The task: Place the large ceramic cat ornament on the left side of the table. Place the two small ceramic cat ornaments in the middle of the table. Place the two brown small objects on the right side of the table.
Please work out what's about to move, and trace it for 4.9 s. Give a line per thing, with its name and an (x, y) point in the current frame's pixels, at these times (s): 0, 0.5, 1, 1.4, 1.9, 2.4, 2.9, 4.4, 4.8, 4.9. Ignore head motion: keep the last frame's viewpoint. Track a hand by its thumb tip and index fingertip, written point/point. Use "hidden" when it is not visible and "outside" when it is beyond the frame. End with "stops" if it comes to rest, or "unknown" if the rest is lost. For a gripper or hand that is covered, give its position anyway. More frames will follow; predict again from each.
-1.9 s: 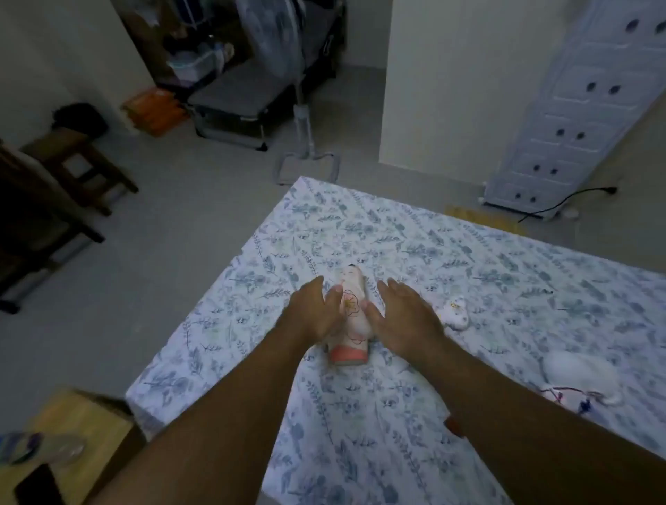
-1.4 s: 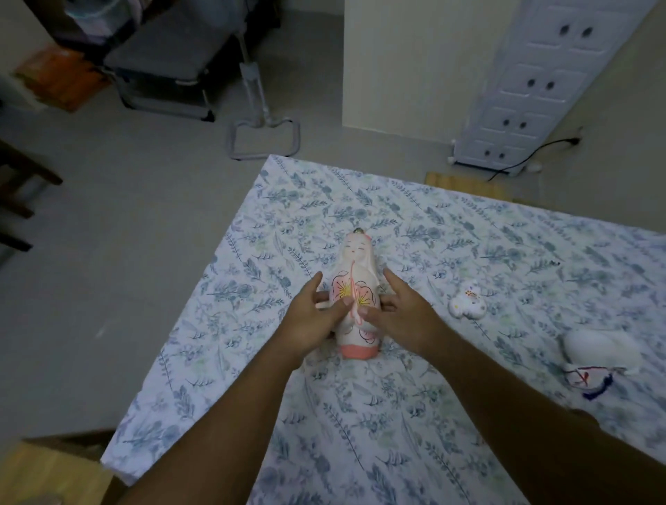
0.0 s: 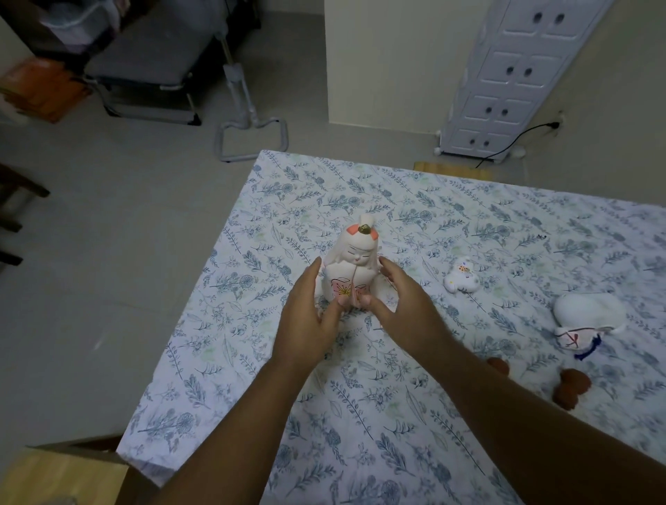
tiny white ceramic cat: (462, 276) (462, 276) (462, 276) (466, 276) (420, 295) (411, 301) (417, 300) stops
small white ceramic cat with purple cord: (587, 321) (587, 321) (587, 321) (581, 289) (478, 284) (474, 294) (474, 298) stops
small brown figurine: (498, 367) (498, 367) (498, 367) (498, 367) (498, 367) (498, 367) (498, 367) (541, 344) (546, 319) (540, 320)
small brown figurine: (570, 387) (570, 387) (570, 387) (570, 387) (570, 387) (570, 387) (570, 387) (588, 345) (591, 325) (584, 329)
left hand: (345, 296)/(328, 260) (469, 331)/(452, 295) (483, 288)/(463, 273) (474, 293)/(458, 263) (418, 313)/(419, 277) (423, 318)/(411, 284) (432, 316)/(422, 289) (546, 354)/(549, 343) (558, 329)/(548, 316) (558, 335)/(545, 309)
right hand: (366, 297)/(378, 261) (522, 328)/(536, 304) (571, 318)/(599, 293) (550, 306)/(599, 267) (477, 309)/(487, 261) (460, 311)/(486, 275) (455, 317)/(490, 282) (572, 357)/(583, 328) (568, 335)/(588, 320) (564, 342)/(581, 330)

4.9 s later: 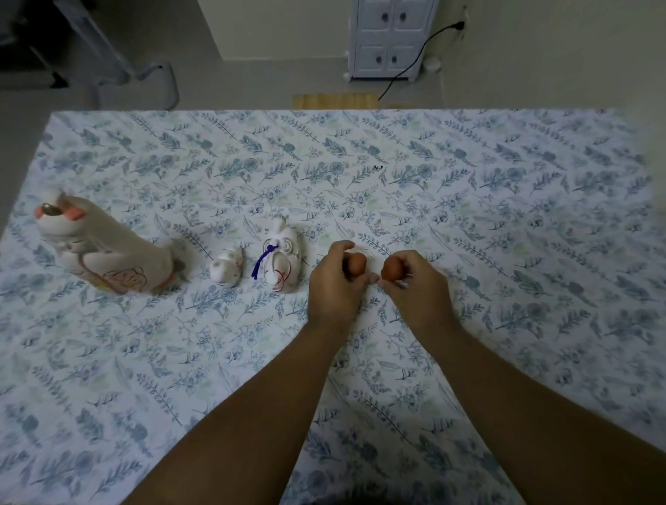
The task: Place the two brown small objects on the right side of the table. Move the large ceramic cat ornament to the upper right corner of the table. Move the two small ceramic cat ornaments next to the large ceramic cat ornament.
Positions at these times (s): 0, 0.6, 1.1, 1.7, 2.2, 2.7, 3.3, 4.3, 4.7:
large white ceramic ornament with orange trim: (104, 250) (104, 250) (104, 250) (104, 250) (82, 234) (326, 144) outside outside outside
small brown figurine: (393, 269) (393, 273) (381, 278) stops
left hand: (373, 278)/(357, 253) (368, 287)/(362, 270) (313, 313)/(292, 276) (59, 273)/(10, 236) (47, 262)/(36, 215) (299, 155)/(302, 89) outside outside (601, 124)/(582, 111)
right hand: (380, 284)/(390, 270) (383, 290)/(392, 267) (339, 302)/(350, 258) (103, 288)/(128, 214) (78, 273)/(45, 217) (314, 200)/(370, 106) outside outside (641, 167)/outside

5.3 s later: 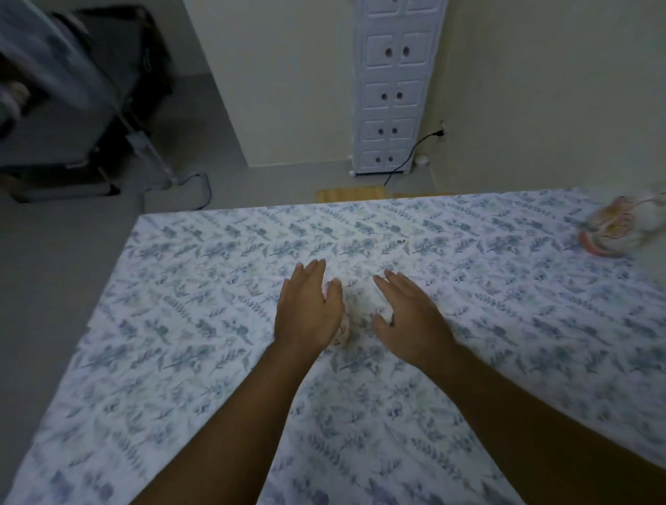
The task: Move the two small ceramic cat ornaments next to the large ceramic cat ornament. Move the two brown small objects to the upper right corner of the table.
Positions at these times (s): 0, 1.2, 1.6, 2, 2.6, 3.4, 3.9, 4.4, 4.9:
tiny white ceramic cat: hidden (478, 248) (615, 277) (622, 282) (623, 277) stops
small white ceramic cat with purple cord: hidden (542, 265) (663, 303) (651, 308) (655, 307) (653, 310) (661, 308) stops
small brown figurine: (399, 322) (399, 322) (399, 322) (399, 322) (399, 322) (399, 322) (399, 322) (400, 317) (601, 357)
small brown figurine: (431, 326) (431, 326) (431, 326) (431, 326) (431, 326) (431, 326) (431, 326) (432, 326) (659, 393)
left hand: (331, 285)/(315, 261) (489, 257)/(503, 239) (615, 278)/(632, 268) (622, 286)/(637, 269) (625, 281)/(634, 268) (629, 283)/(631, 264) (523, 300)/(510, 273) (403, 326)/(403, 315) (594, 368)/(611, 351)
right hand: (367, 317)/(372, 273) (532, 292)/(552, 252) (644, 318)/outside (628, 328)/(664, 285) (621, 314)/outside (616, 313)/outside (550, 329)/(574, 297) (427, 335)/(426, 308) (636, 391)/(659, 377)

